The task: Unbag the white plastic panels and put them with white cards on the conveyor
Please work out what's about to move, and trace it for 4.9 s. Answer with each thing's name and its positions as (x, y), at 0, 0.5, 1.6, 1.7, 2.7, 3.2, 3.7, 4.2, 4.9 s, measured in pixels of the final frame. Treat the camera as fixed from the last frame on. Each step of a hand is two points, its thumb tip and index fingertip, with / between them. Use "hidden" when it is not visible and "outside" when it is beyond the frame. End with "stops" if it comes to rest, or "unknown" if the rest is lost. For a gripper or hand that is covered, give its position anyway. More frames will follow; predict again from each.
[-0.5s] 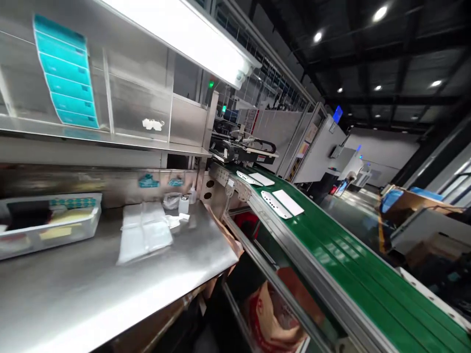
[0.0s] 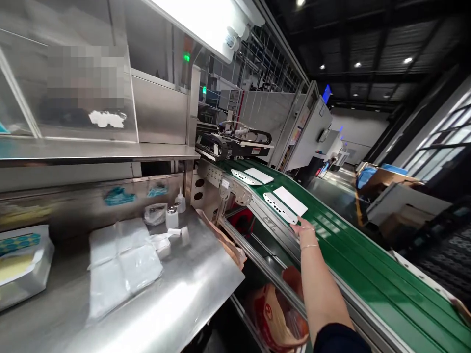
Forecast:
white plastic panel: (254, 220) (218, 222) (63, 305) (59, 309) (45, 332) (52, 329) (55, 328) (64, 324) (52, 333)

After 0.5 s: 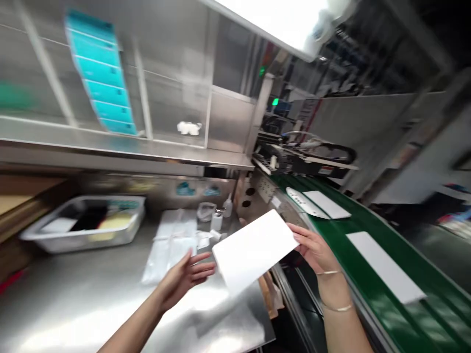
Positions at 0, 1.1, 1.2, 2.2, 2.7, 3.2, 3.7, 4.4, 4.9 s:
white plastic panel: (255, 251) (124, 265) (122, 266) (109, 281) (113, 280) (115, 280) (119, 281) (112, 284) (130, 275)
left hand: (189, 252)/(205, 258) (94, 259)/(124, 252) (92, 261)/(122, 254) (77, 279)/(111, 269) (81, 276)/(116, 266) (81, 277)/(113, 267) (82, 278)/(109, 268) (77, 282)/(114, 269) (137, 334)/(133, 270)

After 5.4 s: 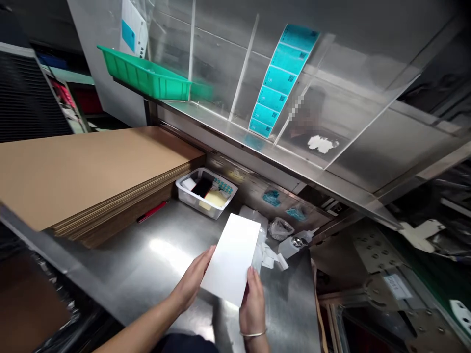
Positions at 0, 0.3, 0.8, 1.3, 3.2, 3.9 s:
white plastic panel: (232, 259) (225, 266) (225, 263) (235, 274) (239, 280) (253, 275)
left hand: (215, 252)/(226, 247) (209, 252)/(223, 258) (208, 250)/(221, 253) (209, 240)/(224, 247) (229, 285)/(225, 271) (247, 270)/(251, 270)

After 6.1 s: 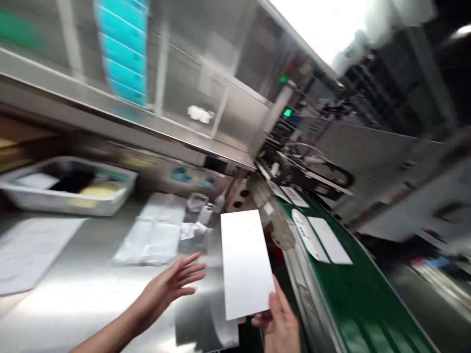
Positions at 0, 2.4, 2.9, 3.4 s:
white plastic panel: (247, 263) hidden hidden outside

